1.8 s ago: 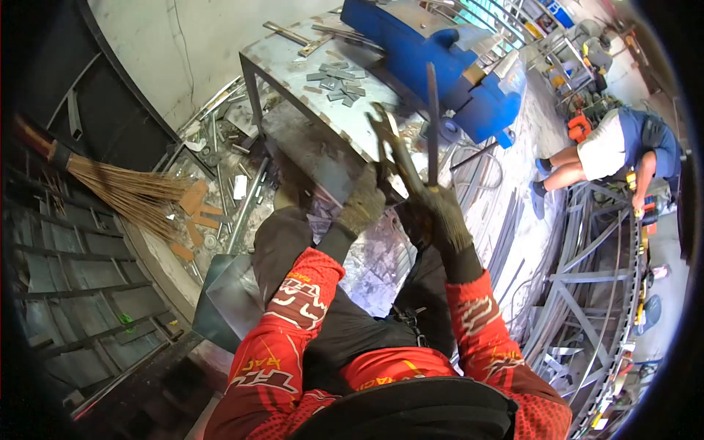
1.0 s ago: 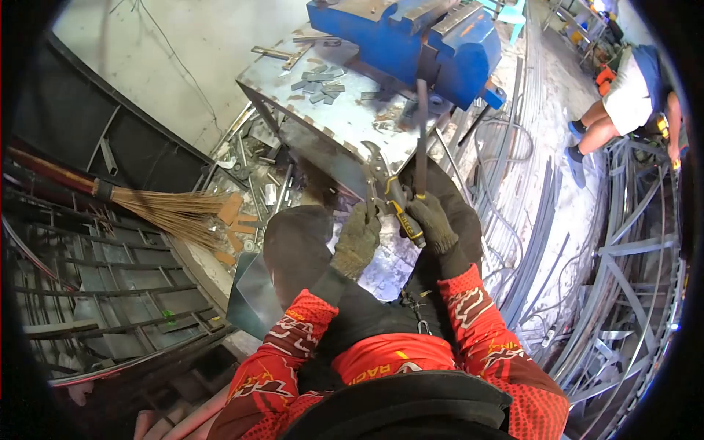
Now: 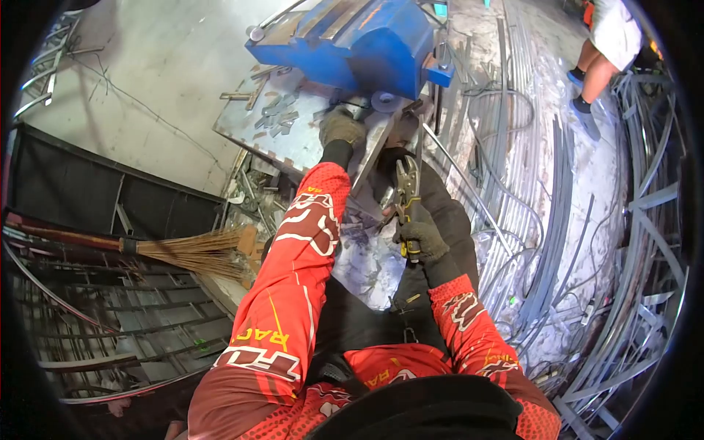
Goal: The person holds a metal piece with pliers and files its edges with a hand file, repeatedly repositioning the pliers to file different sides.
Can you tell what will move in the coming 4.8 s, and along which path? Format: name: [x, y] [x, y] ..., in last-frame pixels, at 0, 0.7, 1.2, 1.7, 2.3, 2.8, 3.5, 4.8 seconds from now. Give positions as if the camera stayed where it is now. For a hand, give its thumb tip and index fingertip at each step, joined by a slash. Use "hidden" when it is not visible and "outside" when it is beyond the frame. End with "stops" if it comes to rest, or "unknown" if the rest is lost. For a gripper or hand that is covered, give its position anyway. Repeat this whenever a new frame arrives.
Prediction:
locking pliers with black and yellow grip: [409, 203] [388, 209] [387, 211] [387, 212] [387, 213] [397, 206] [389, 218] [317, 221]
long hand file: [419, 154] [393, 164] [389, 165] [391, 166] [389, 168] [411, 164] [399, 172] [377, 196]
small flat rectangular metal piece: hidden [367, 169] [371, 169] [371, 171] [372, 173] [390, 162] [385, 172] [344, 189]
left hand: [362, 123]/[348, 117] [360, 171]/[360, 168] [365, 173]/[363, 171] [363, 175]/[363, 171] [364, 175]/[364, 173] [404, 274]/[393, 241] [398, 273]/[390, 246] [312, 246]/[306, 229]
right hand: [400, 230]/[391, 211] [385, 241]/[383, 221] [384, 244]/[384, 214] [385, 241]/[386, 221] [384, 243]/[385, 215] [384, 234]/[392, 213] [370, 242]/[381, 222] [395, 247]/[405, 227]

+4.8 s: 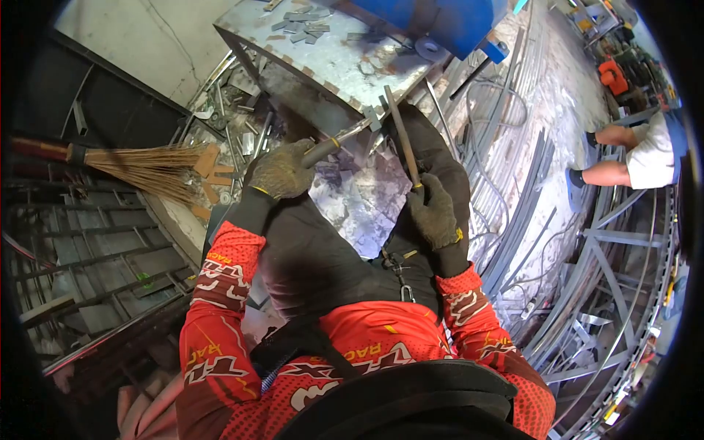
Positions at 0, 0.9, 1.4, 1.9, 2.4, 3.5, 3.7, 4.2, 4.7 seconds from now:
long hand file: [403, 136] [392, 149] [386, 128] [373, 106] [366, 93] [398, 129] [391, 124] [361, 92] [364, 99]
small flat rectangular metal piece: [372, 118] [373, 129] [380, 133] [380, 131] [379, 131] [368, 126] [372, 126] stops
left hand: [318, 173]/[311, 151] [309, 163]/[305, 145] [310, 157]/[310, 143] [310, 160]/[310, 146] [308, 163]/[313, 145] [304, 163]/[298, 144] [307, 159]/[303, 146] [313, 161]/[304, 142] [314, 158]/[303, 140]
right hand: [410, 193]/[422, 176] [409, 206]/[417, 187] [403, 178]/[411, 171] [402, 154]/[407, 149] [395, 143]/[398, 139] [412, 185]/[413, 180] [410, 181]/[411, 175] [388, 143]/[392, 141] [392, 147]/[395, 141]

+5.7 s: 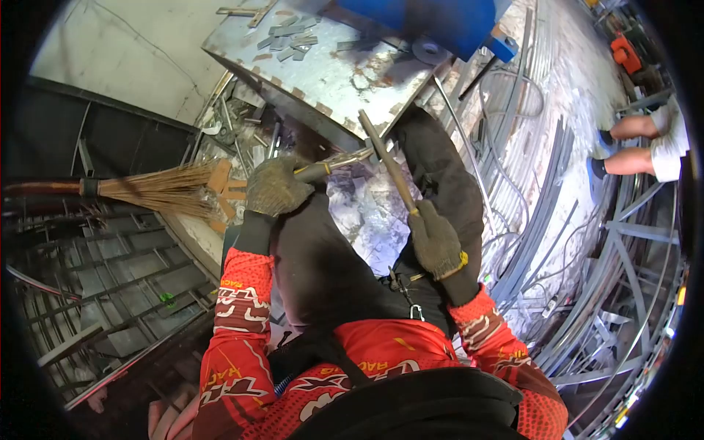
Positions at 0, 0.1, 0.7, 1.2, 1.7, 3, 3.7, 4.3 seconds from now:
long hand file: [387, 161] [377, 134] [365, 132] [384, 158] [393, 166] [374, 144] [363, 109] [370, 113]
right hand: [410, 211]/[415, 207] [400, 185]/[406, 182] [397, 179]/[404, 175] [410, 204]/[417, 198] [413, 214]/[421, 208] [403, 192]/[409, 185] [386, 164]/[393, 159] [393, 166]/[401, 165]

